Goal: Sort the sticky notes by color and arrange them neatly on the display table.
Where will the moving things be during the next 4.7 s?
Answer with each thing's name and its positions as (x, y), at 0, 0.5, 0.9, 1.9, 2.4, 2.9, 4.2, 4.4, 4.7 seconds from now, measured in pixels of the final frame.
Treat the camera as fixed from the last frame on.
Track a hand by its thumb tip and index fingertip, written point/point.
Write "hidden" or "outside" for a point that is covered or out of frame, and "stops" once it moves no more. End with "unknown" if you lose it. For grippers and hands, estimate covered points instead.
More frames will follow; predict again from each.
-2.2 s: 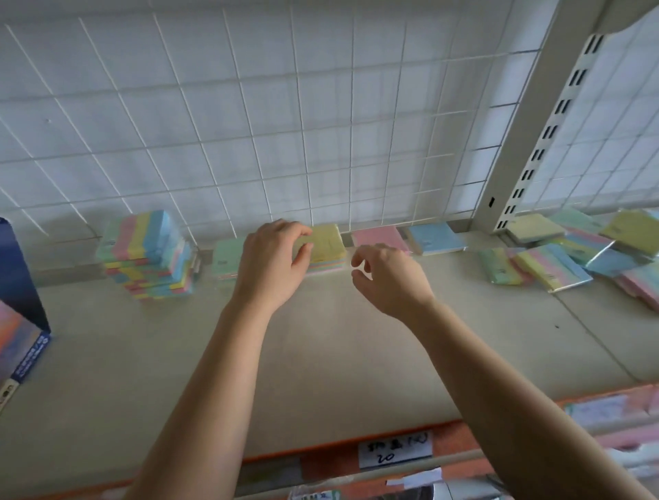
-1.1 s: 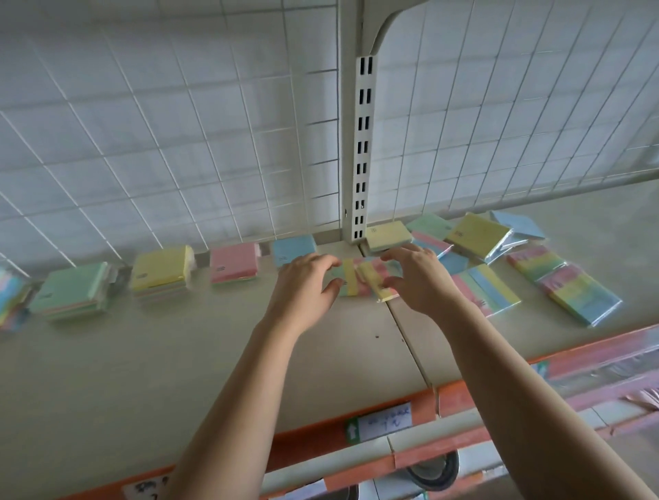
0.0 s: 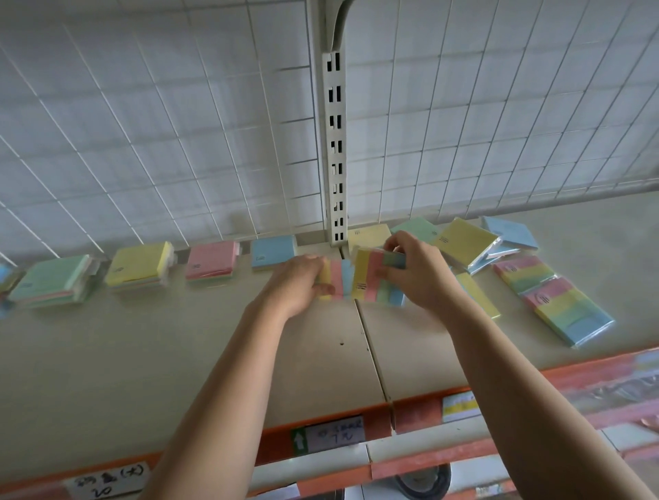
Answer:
striped sticky note pack (green, yellow, pink, blue): (332, 279) (326, 280) (280, 280) (29, 325) outside outside outside outside outside
striped sticky note pack (yellow, pink, green, blue): (378, 276) (379, 258) (324, 260) (27, 291) outside outside outside outside outside
left hand: (336, 290)/(322, 283) (325, 286)/(318, 260) (265, 269)/(269, 261) outside outside outside outside outside outside
right hand: (377, 270)/(385, 256) (379, 255)/(386, 243) (331, 255)/(334, 243) (65, 278)/(83, 271) (27, 277)/(43, 270) (10, 278)/(5, 258) outside outside outside

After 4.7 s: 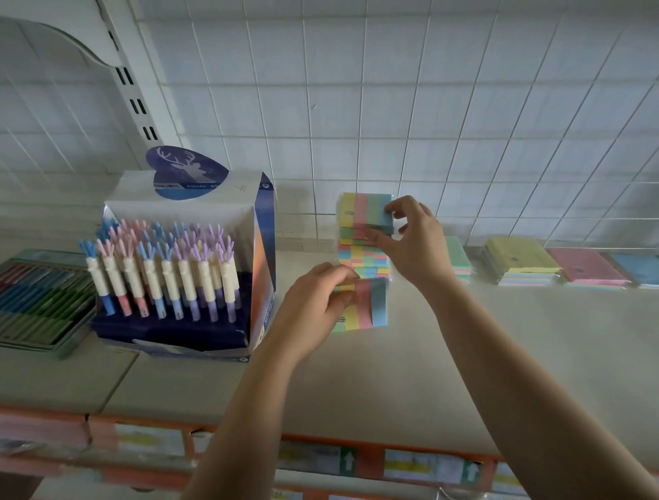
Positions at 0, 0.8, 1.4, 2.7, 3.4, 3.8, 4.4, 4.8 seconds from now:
striped sticky note pack (green, yellow, pink, blue): (359, 304) (370, 205) stops
left hand: (355, 291)/(359, 279) (367, 187)/(354, 179) (373, 205)/(355, 214) (374, 222)/(360, 210) (658, 362)/(652, 344) outside outside outside
right hand: (367, 233)/(388, 213) (405, 298)/(406, 291) (408, 299)/(405, 294) (419, 294)/(417, 288) outside outside outside outside

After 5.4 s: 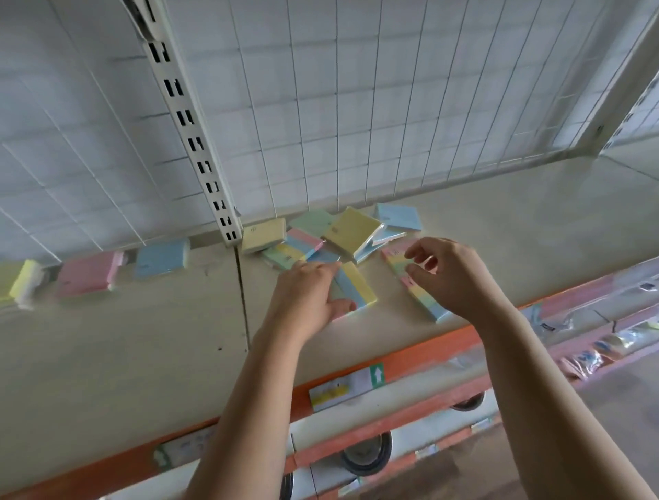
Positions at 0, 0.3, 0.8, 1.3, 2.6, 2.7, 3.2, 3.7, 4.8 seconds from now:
striped sticky note pack (pink, green, blue, yellow): (349, 288) (352, 285) (358, 280) (344, 280) outside outside outside outside outside
rainbow sticky note pack (pink, yellow, green, blue): (429, 296) (429, 296) (434, 288) (420, 278) outside outside outside outside outside
left hand: (357, 303)/(340, 262) (361, 309)/(336, 255) (368, 280)/(354, 265) (350, 271)/(342, 266) outside outside outside outside outside
right hand: (410, 270)/(407, 261) (424, 269)/(422, 260) (422, 294)/(437, 249) (410, 273)/(411, 256) outside outside outside outside outside

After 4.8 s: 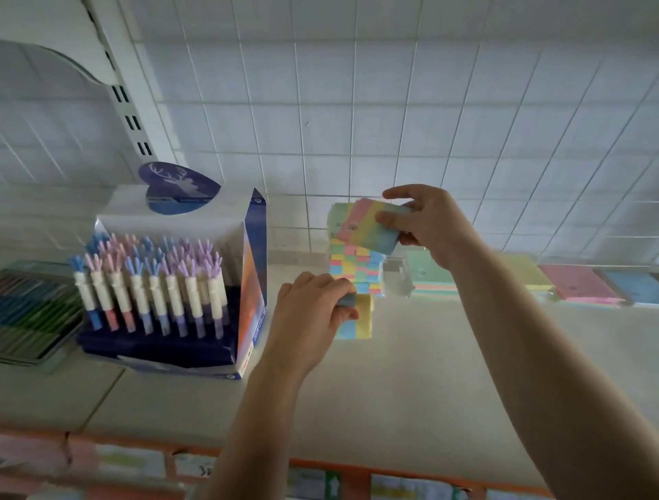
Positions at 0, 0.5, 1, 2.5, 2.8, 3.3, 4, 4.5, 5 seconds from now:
striped sticky note pack (pink, green, blue, yellow): (352, 315) (343, 317) (341, 320) (368, 214) (359, 213) stops
left hand: (355, 305)/(352, 294) (344, 307)/(345, 291) (345, 309)/(344, 297) (352, 206)/(347, 203) (356, 208)/(341, 184) (363, 220)/(354, 206) (358, 225)/(344, 212) (368, 240)/(356, 219) (432, 312)/(426, 292)
right hand: (375, 217)/(382, 197) (363, 244)/(376, 211) (364, 242)/(369, 215) (402, 319)/(395, 310) (400, 323)/(394, 320) (399, 323)/(393, 318) (398, 324)/(391, 319) (399, 325)/(392, 315) (465, 326)/(459, 311)

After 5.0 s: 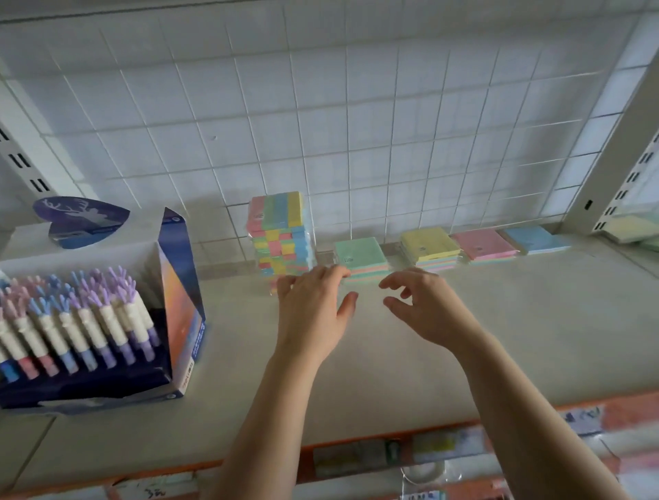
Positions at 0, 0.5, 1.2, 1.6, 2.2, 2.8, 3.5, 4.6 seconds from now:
left hand: (352, 293)/(346, 276) (499, 309)/(492, 284) outside outside outside outside outside outside
right hand: (386, 300)/(380, 288) (526, 306)/(517, 292) outside outside outside outside outside outside

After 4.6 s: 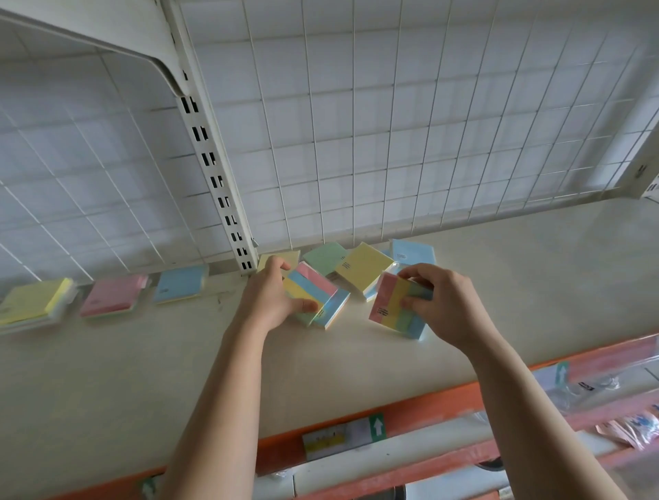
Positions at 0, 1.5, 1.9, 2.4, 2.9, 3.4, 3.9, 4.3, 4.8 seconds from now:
striped sticky note pack (green, yellow, blue, pink): (308, 292) (4, 383) outside outside outside outside outside outside outside
rainbow sticky note pack (pink, yellow, green, blue): (402, 305) (82, 345) (50, 358) (6, 366) outside outside outside outside outside
left hand: (317, 305)/(289, 269) outside outside outside outside outside outside outside outside
right hand: (407, 302)/(396, 281) (75, 340)/(69, 328) (41, 355)/(34, 340) (0, 363)/outside outside outside outside outside outside

